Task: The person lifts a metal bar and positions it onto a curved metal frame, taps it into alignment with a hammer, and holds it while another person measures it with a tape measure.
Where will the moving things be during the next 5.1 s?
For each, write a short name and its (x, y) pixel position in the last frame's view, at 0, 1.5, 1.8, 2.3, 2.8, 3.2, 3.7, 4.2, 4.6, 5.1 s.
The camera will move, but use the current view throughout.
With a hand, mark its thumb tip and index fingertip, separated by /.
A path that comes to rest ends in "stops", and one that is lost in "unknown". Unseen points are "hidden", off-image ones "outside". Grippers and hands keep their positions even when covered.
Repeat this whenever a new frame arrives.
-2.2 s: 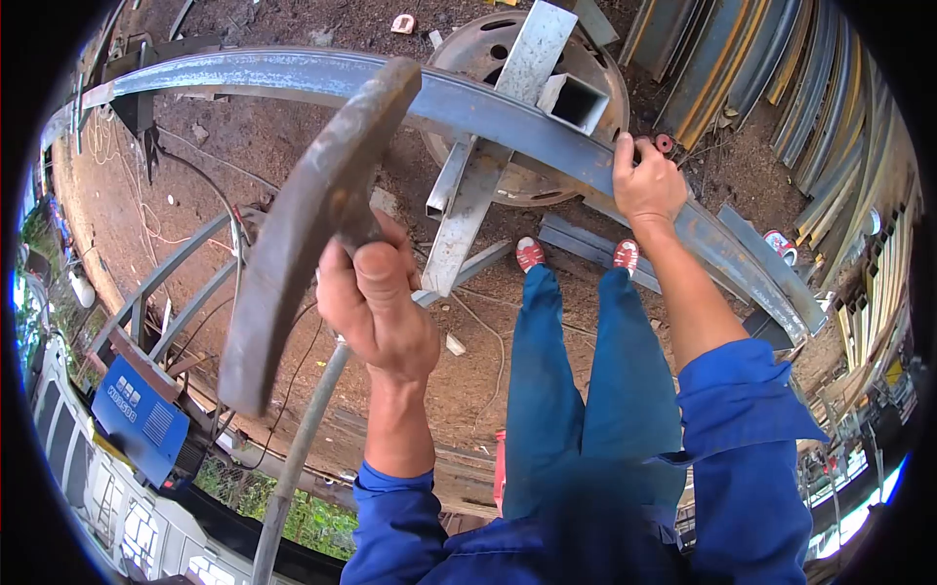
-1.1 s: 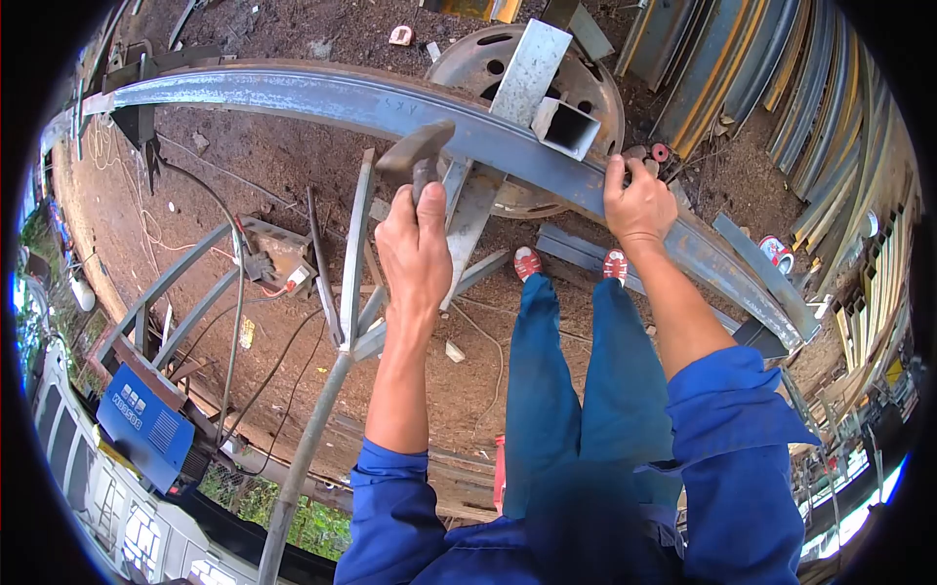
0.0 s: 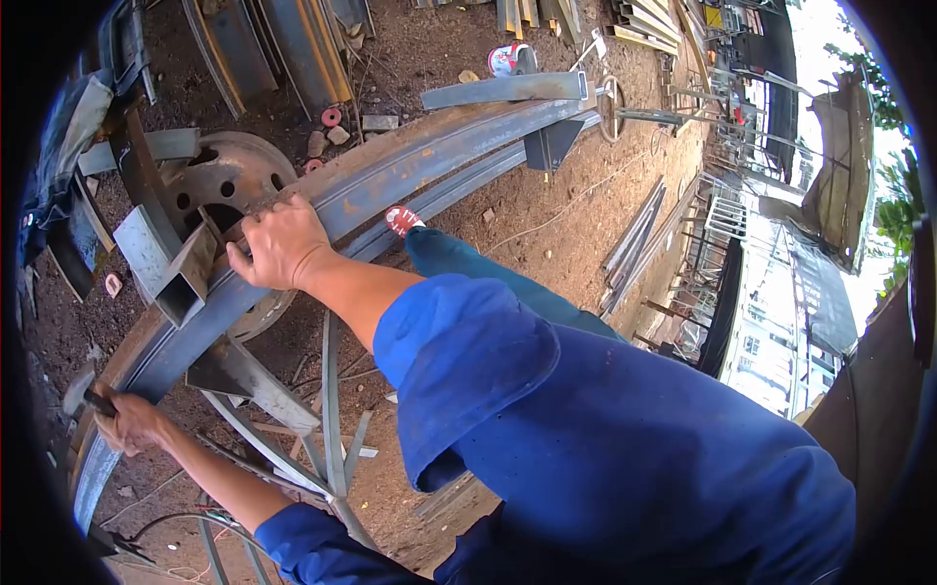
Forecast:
steel hammer: (94, 399) (118, 418) (120, 419) (111, 404) (120, 418) (120, 433) (194, 559) outside (151, 581) (133, 565)
long curved blue-grey metal bar: (183, 348) (118, 440) (116, 440) (115, 439) (117, 435) (112, 443) hidden (83, 493) (82, 482) (88, 478)
left hand: (99, 381)/(103, 401) (112, 385)/(106, 393) (111, 386)/(105, 395) (111, 380)/(107, 388) (110, 382)/(105, 390) (105, 397)/(102, 390) (188, 531)/(190, 523) (227, 578)/(231, 577) (152, 565)/(157, 564) (137, 555)/(140, 547)
right hand: (234, 249)/(261, 235) (232, 261)/(250, 233) (227, 267)/(247, 243) (229, 271)/(244, 238) (228, 250)/(247, 236) (92, 488)/(79, 466) unknown

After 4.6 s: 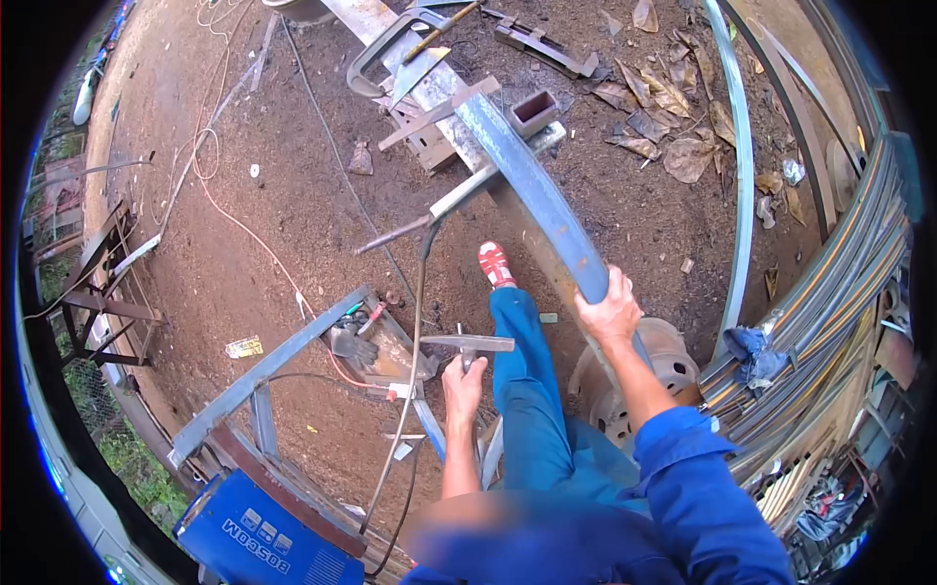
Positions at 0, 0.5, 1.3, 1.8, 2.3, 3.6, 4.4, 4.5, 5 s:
steel hammer: (467, 354) (462, 304) (437, 314) (389, 126) (442, 114) (391, 126) (366, 21) stops
long curved blue-grey metal bar: (606, 304) (615, 329) (602, 278) (598, 280) (605, 278) (591, 273) stops
left hand: (481, 360)/(478, 366) (476, 317)/(467, 313) (452, 335)/(450, 332) (427, 137)/(401, 145) (446, 127)/(461, 111) (396, 95)/(394, 100) (382, 36)/(369, 39) (390, 31)/(381, 35) outside
right hand: (584, 293)/(612, 269) (583, 289)/(610, 268) (562, 173)/(565, 191) stops

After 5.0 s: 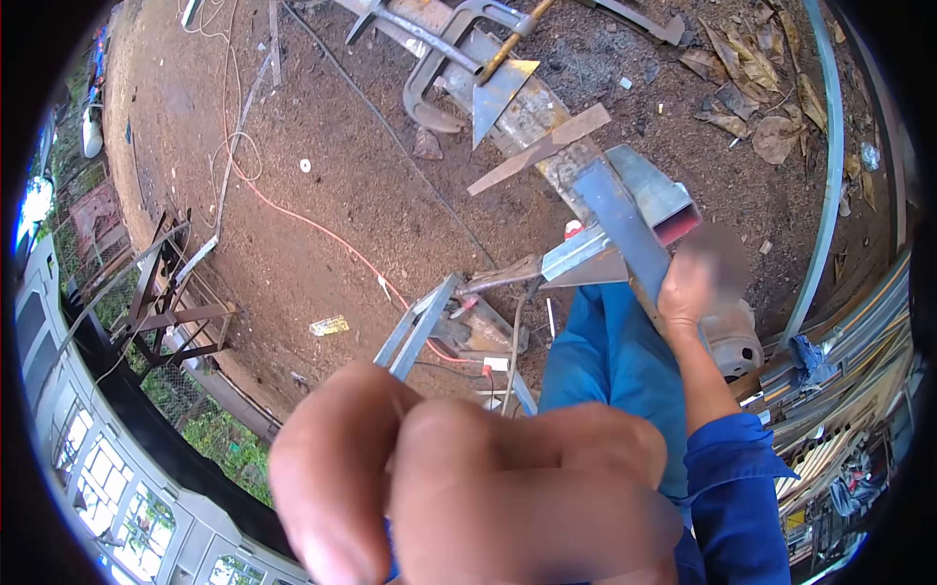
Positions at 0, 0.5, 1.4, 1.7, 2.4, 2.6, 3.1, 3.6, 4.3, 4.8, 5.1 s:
long curved blue-grey metal bar: (691, 329) (684, 333) (695, 330) (694, 326) (698, 329) (692, 336) (700, 376) (705, 375) (711, 400) stops
left hand: outside outside (655, 285)/(640, 271) (645, 263)/(634, 251) (655, 255)/(649, 247) (654, 247)/(648, 256) (670, 275)/(653, 261) (553, 433)/(561, 430) (580, 433)/(582, 423) (606, 439)/(606, 430) (630, 435)/(629, 422)
right hand: (680, 253)/(678, 259) (681, 251)/(678, 258) (680, 253)/(678, 261) (680, 253)/(679, 264) (682, 254)/(680, 265) (685, 258)/(683, 258) (734, 422)/(734, 416) (726, 430)/(725, 422) (744, 423)/(739, 419) (710, 405)/(706, 397) (730, 439)/(726, 427)

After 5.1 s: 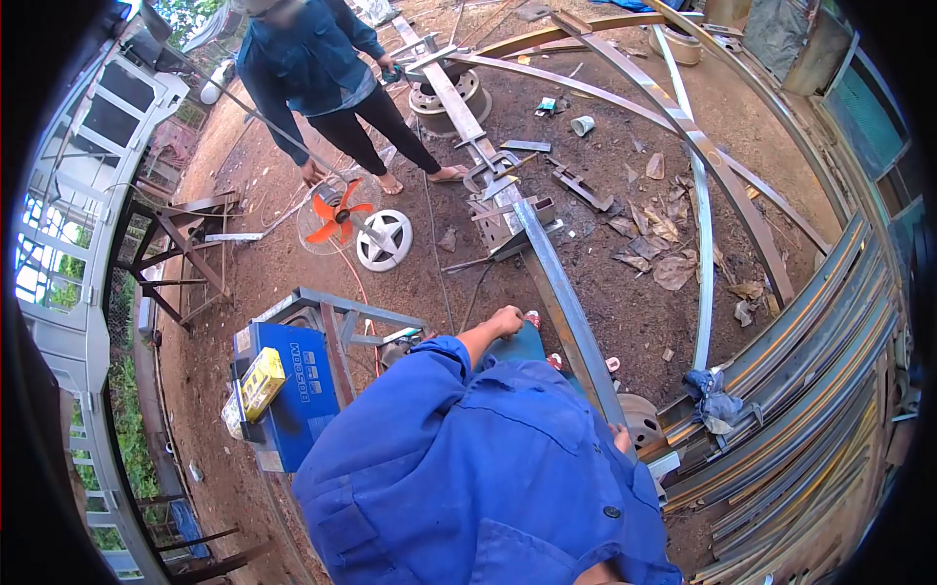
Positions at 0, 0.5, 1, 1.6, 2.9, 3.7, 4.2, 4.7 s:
left hand: (521, 325)/(522, 323) (505, 328)/(506, 328) (529, 323)/(531, 322) (486, 359)/(486, 358) (579, 429)/(582, 422) (516, 419)/(518, 414) (533, 423)/(536, 419) unknown
right hand: (624, 424)/(620, 424) (619, 428)/(614, 425) (603, 445)/(600, 442) (552, 479)/(552, 476) (585, 505)/(581, 502) (591, 496)/(587, 501) (610, 495)/(608, 492) (607, 498)/(604, 495)

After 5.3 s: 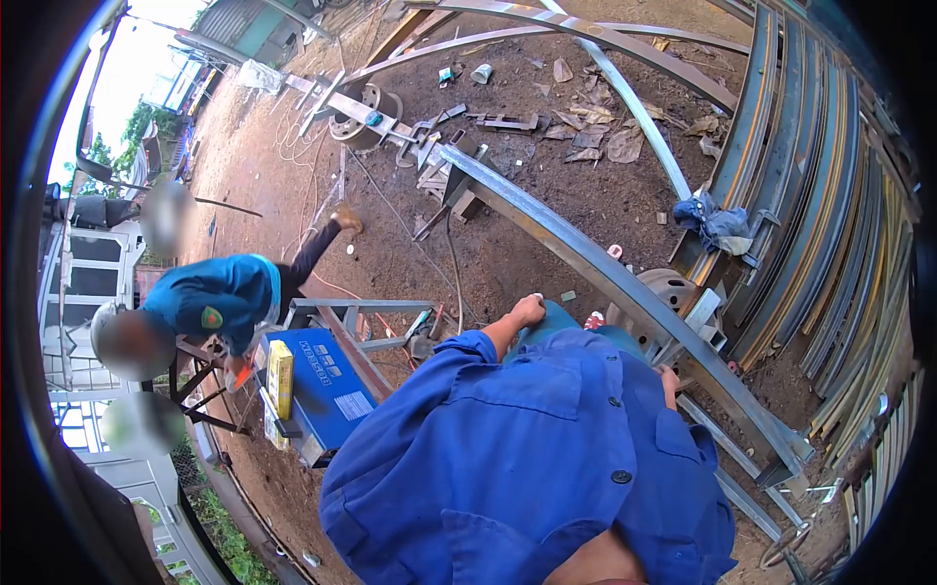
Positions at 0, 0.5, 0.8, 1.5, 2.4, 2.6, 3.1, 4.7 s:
left hand: (541, 312)/(543, 310) (539, 309)/(540, 305) (532, 300)/(534, 298) (488, 295)/(490, 297) (600, 340)/(598, 340) (639, 365)/(639, 363) (620, 324)/(616, 322) (651, 399)/(649, 400)
right hand: (665, 362)/(661, 363) (660, 361)/(657, 362) (655, 357)/(652, 359) (617, 377)/(614, 375) (583, 452)/(583, 448) (585, 477)/(586, 473) (558, 481)/(556, 474) (541, 457)/(541, 456)

